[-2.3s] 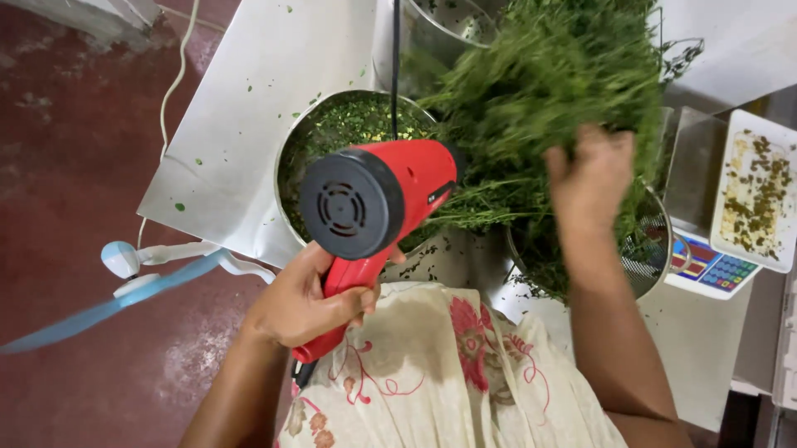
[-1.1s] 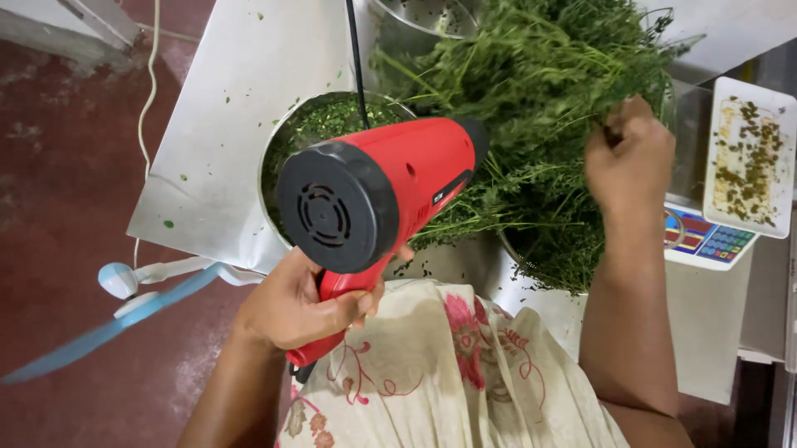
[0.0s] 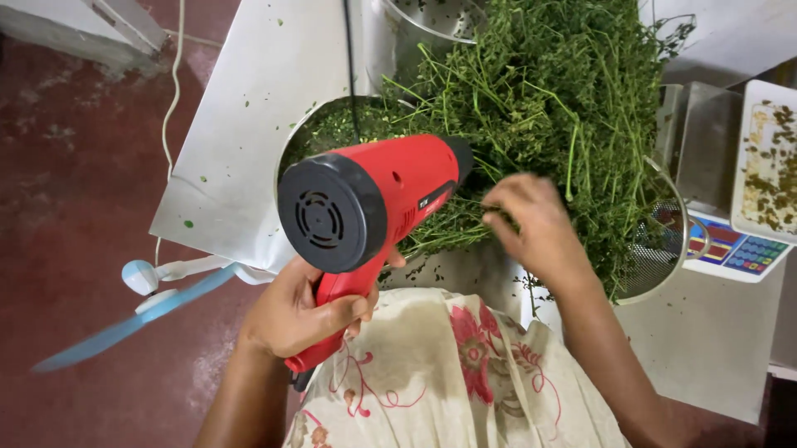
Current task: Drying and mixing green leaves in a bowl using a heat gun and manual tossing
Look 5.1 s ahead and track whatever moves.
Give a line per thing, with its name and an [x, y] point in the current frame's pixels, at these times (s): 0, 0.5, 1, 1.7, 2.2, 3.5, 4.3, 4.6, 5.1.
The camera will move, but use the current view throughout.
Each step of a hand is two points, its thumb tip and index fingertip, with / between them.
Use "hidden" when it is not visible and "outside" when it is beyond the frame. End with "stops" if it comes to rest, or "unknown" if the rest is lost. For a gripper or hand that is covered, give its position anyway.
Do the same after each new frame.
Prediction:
red heat gun: [367, 209] [365, 209] [323, 213] [323, 221] [357, 223] [390, 243] [374, 255] [367, 275] [338, 275]
bunch of leafy green stems: [548, 124] [558, 134] [543, 121] [589, 120] [580, 118] [562, 113] [545, 124] [539, 131] [543, 160]
left hand: [372, 299]/[387, 275] [369, 304]/[367, 307] [335, 307]/[340, 307] [312, 320]/[323, 333] [345, 311]/[373, 278] [364, 337]/[366, 348] [356, 345]/[352, 360] [351, 364]/[348, 371] [334, 369]/[332, 378]
right hand: [487, 220]/[484, 205] [464, 239]/[501, 164] [519, 201]/[536, 167] [661, 156]/[717, 120] [655, 139]/[693, 110] [563, 154]/[582, 139] [520, 176]/[546, 137] [517, 181]/[544, 140] [522, 223]/[533, 180]

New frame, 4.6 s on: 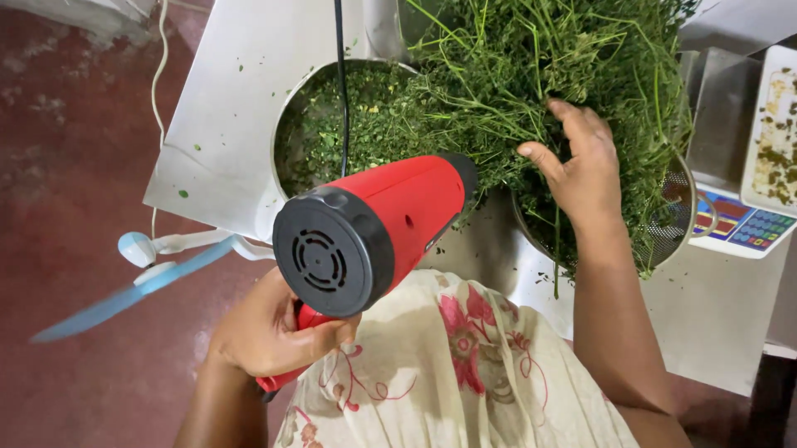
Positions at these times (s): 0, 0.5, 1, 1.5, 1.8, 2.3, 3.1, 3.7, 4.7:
red heat gun: [366, 239] [336, 240] [397, 270] [377, 269] [369, 254] [330, 215] [349, 235] [360, 209] [141, 73]
bunch of leafy green stems: [548, 93] [549, 124] stops
left hand: [349, 329]/[347, 337] [332, 334]/[329, 343] [360, 350]/[363, 338] [345, 348]/[347, 337] [343, 333]/[349, 308] [320, 305]/[330, 302] [328, 310]/[332, 294] [351, 299]/[362, 279] [214, 197]/[220, 164]
right hand: [523, 148]/[552, 104] [527, 190]/[541, 145] [598, 224]/[590, 218] [569, 230]/[562, 225] [494, 241]/[486, 226] [438, 226]/[431, 191] [461, 258]/[449, 240] [457, 255]/[448, 226] [454, 253]/[446, 234]

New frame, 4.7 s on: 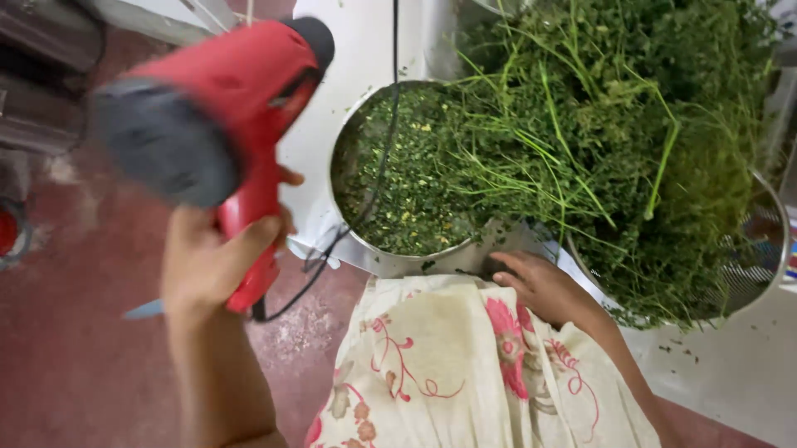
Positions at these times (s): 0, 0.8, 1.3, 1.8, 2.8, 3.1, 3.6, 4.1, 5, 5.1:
red heat gun: [224, 118] [338, 17] [359, 18] [354, 59] stops
left hand: [275, 221]/[282, 190] [351, 54]/[329, 48] [358, 69]/[338, 25] [384, 133]/[388, 125] [489, 270]/[491, 264] [457, 228]/[461, 211] [490, 276]/[500, 265] [533, 248]/[536, 227] [393, 207]/[409, 199] [351, 210]/[355, 198]
right hand: [498, 277]/[490, 256] [493, 273]/[488, 254] [507, 260]/[496, 241] outside [596, 312]/[586, 301] [507, 284]/[510, 258] [523, 237]/[523, 216] [536, 246]/[536, 223] [486, 263]/[483, 249] [491, 263]/[484, 250]

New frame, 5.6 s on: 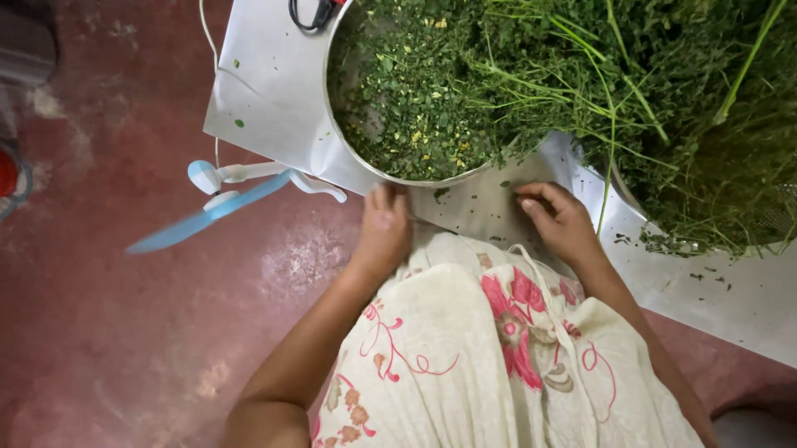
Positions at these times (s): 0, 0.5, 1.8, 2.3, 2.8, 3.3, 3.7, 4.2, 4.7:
bunch of leafy green stems: [648, 93] [648, 93] [648, 93] [648, 93] [648, 93] [667, 49] [668, 37] [669, 44] [659, 39]
left hand: [401, 224]/[403, 205] [356, 186]/[348, 171] [293, 93]/[296, 64] [264, 75]/[265, 77] [413, 89]/[401, 39] [396, 96]/[400, 81] [464, 88]/[450, 34] [409, 96]/[424, 55] [495, 67]/[467, 6]
right hand: [523, 202]/[518, 191] [501, 214]/[490, 202] [493, 183]/[497, 186] [496, 187]/[502, 174] [493, 175]/[487, 171] [518, 101]/[527, 62] [530, 81]/[547, 44] [530, 81]/[544, 48] [534, 84]/[530, 47]

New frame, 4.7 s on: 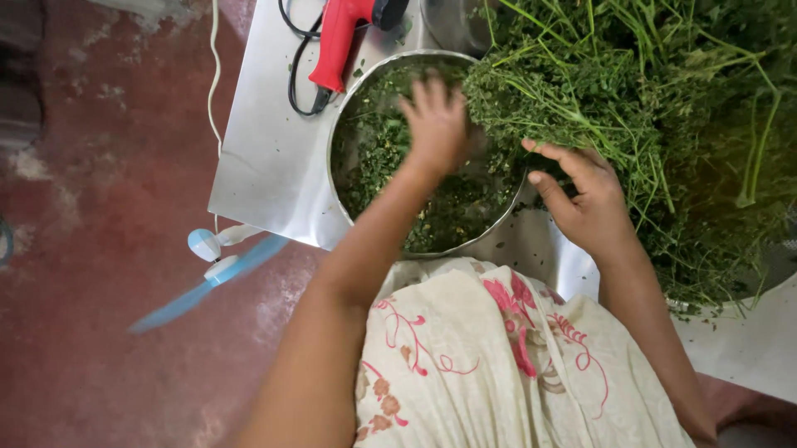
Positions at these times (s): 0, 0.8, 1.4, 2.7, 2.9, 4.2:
left hand: [489, 137]/[459, 85] [403, 155]/[384, 113] [417, 158]/[406, 111] [448, 171]/[450, 164] [459, 204]/[482, 171] [472, 219]/[478, 198]
right hand: [535, 175]/[529, 143] [525, 177]/[529, 154] [522, 181]/[523, 158] [512, 179]/[514, 161] [513, 176]/[513, 159] [514, 168]/[509, 152]

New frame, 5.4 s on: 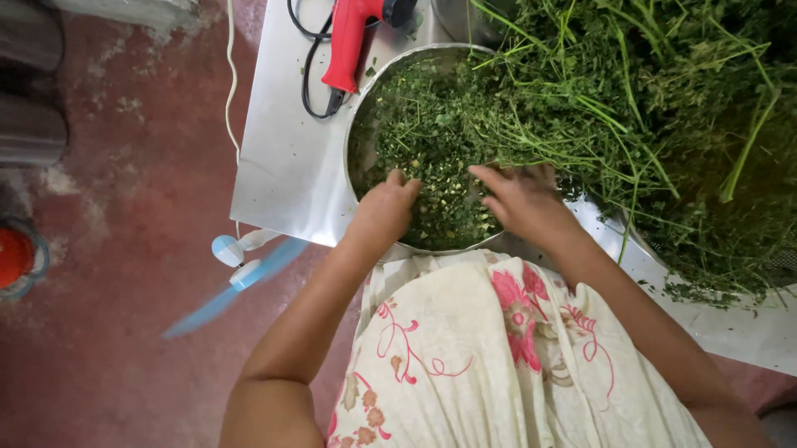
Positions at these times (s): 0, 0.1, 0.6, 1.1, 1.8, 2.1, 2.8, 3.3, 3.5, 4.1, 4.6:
left hand: [407, 202]/[412, 192] [409, 196]/[414, 185] [405, 186]/[411, 176] [402, 216]/[404, 212] [425, 189]/[437, 169] [437, 195]/[446, 173] [442, 189]/[443, 181] [418, 177]/[405, 178] [407, 173]/[399, 171] [421, 179]/[422, 175] [427, 179]/[427, 177]
right hand: [489, 203]/[470, 172] [482, 216]/[460, 181] [464, 194]/[458, 183] [441, 211]/[430, 202] [456, 196]/[441, 171] [450, 190]/[448, 183] [448, 191]/[449, 190] [448, 190]/[444, 186] [439, 191]/[441, 185] [453, 180]/[450, 173] [461, 182]/[457, 177]

